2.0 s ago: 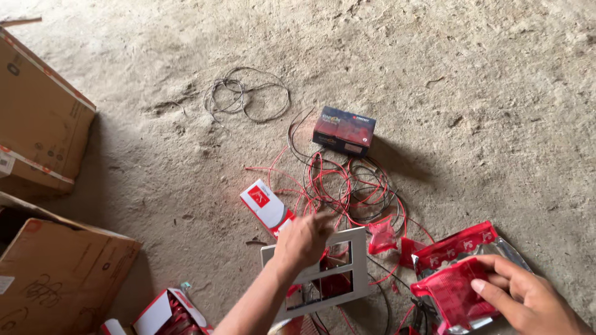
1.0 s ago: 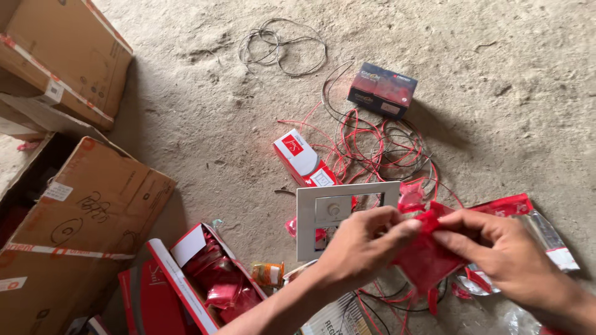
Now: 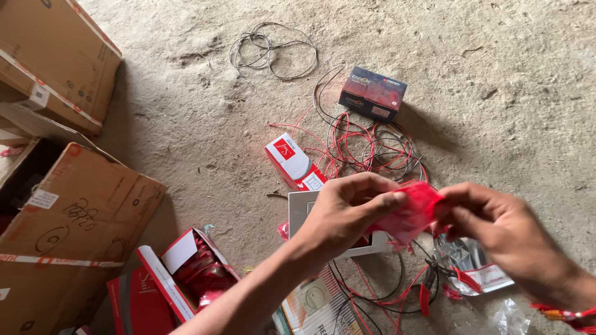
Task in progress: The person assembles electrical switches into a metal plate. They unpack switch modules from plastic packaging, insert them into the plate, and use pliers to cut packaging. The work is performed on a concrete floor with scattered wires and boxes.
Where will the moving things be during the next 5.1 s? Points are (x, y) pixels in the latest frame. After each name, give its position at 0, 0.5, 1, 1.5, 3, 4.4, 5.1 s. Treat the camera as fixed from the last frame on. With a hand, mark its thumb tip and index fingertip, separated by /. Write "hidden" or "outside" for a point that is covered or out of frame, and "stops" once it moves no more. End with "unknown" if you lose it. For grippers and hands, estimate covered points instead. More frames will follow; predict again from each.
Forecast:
small red plastic packet: (408, 212) (406, 219) (412, 224) (415, 224) (390, 189) (457, 247) (418, 198)
white switch module: hidden (394, 234) (402, 235) (405, 236) (379, 199) hidden (399, 207)
red-handled pliers: (438, 277) (438, 277) (438, 277) (438, 277) (439, 300) (511, 258) (479, 235)
left hand: (398, 199)/(399, 199) (404, 228)/(388, 192) (396, 209)/(398, 208) (399, 212)/(399, 210) (388, 169)/(385, 172) (454, 225)/(454, 221) (407, 174)/(401, 168)
right hand: (449, 209)/(431, 206) (446, 207)/(423, 183) (437, 215)/(420, 206) (426, 223)/(415, 212) (439, 311)/(450, 300) (530, 282)/(451, 215) (491, 284)/(453, 236)

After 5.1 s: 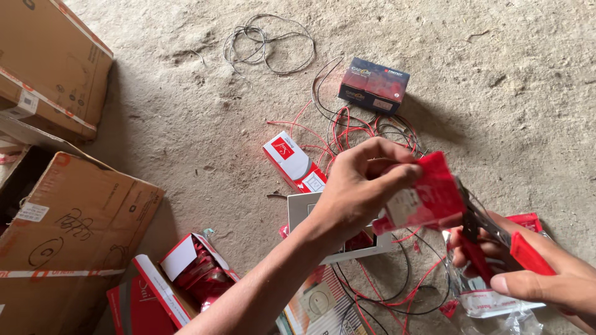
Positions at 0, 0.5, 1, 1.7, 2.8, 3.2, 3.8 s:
small red plastic packet: (424, 197) (408, 193) (416, 200) hidden (416, 204) (426, 214) (407, 219)
white switch module: (404, 207) (393, 204) hidden hidden (399, 216) (405, 227) (390, 229)
red-handled pliers: (489, 233) (463, 247) (462, 249) (461, 261) (464, 258) (457, 253) (483, 237)
left hand: (412, 172)/(406, 166) (397, 171)/(394, 164) (409, 206)/(413, 198) (406, 227)/(416, 211) (402, 180)/(402, 181) (420, 202)/(421, 192) (405, 197)/(407, 190)
right hand: (503, 284)/(461, 233) (488, 294)/(448, 236) (493, 287)/(448, 242) (469, 302)/(443, 268) (449, 265)/(451, 241) (467, 275)/(448, 253) (474, 252)/(462, 227)

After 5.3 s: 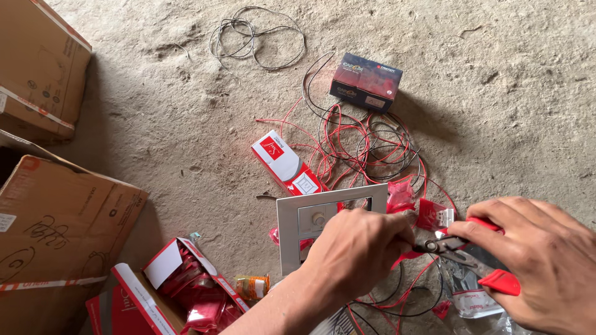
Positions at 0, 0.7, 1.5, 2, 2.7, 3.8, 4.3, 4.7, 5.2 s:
small red plastic packet: (406, 249) (393, 240) (396, 224) (389, 232) (381, 240) (422, 291) (400, 278) (397, 256) (408, 261)
white switch module: hidden hidden hidden hidden hidden (402, 294) (378, 267) (385, 261) (400, 272)
red-handled pliers: (461, 253) (460, 250) (442, 258) (451, 277) (467, 278) hidden hidden (429, 296) (429, 296)
left hand: (404, 243)/(404, 245) (399, 225)/(398, 219) (389, 222)/(376, 213) (397, 226)/(386, 210) (375, 244)/(372, 230) (416, 251)/(419, 266) (379, 222)/(382, 242) (389, 219)/(396, 229) (415, 235)/(411, 221)
right hand: (485, 285)/(455, 225) (453, 268)/(458, 252) (441, 275)/(427, 248) (447, 296)/(461, 280) (443, 294)/(458, 244) (429, 275)/(428, 263) (425, 328)/(419, 310) (422, 273)/(419, 261) (421, 263)/(411, 254)

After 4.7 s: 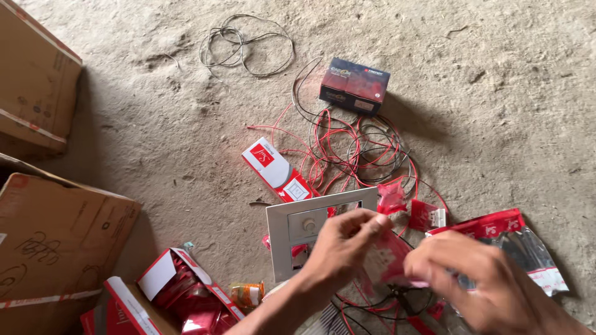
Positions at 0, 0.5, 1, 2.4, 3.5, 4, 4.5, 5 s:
grey switch plate: (312, 230) (312, 230) (312, 230) (312, 230) (312, 230) (351, 237) (345, 240) (344, 240)
small red plastic packet: (387, 259) (399, 263) (389, 251) (394, 284) stops
white switch module: (378, 263) (394, 274) (445, 209) (420, 246) (444, 210) (446, 225) (440, 236) (436, 242)
left hand: (381, 221)/(388, 230) (406, 237)/(402, 223) (399, 243)/(395, 236) (409, 266)/(405, 237) (405, 256)/(398, 223) (336, 211)/(332, 192) (322, 217)/(323, 194) (317, 209)/(316, 197)
right hand: (414, 274)/(411, 262) (414, 264)/(405, 255) (470, 203)/(460, 207) (427, 253)/(417, 232) (452, 215)/(433, 197) (456, 221)/(431, 202) (448, 229)/(422, 214) (437, 235)/(418, 221)

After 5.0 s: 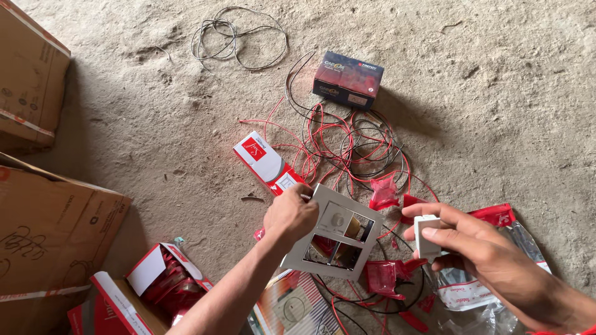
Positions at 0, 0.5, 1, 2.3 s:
grey switch plate: (335, 234) (336, 235) (332, 239) (327, 255)
white switch module: (427, 236) (431, 231) (427, 236) (415, 246)
left hand: (310, 204)/(310, 193) (316, 202)/(314, 183) (303, 215)/(308, 189) (313, 230)/(300, 219)
right hand: (428, 229)/(411, 216) (435, 222)/(417, 211) (428, 226)/(410, 216) (416, 238)/(398, 227)

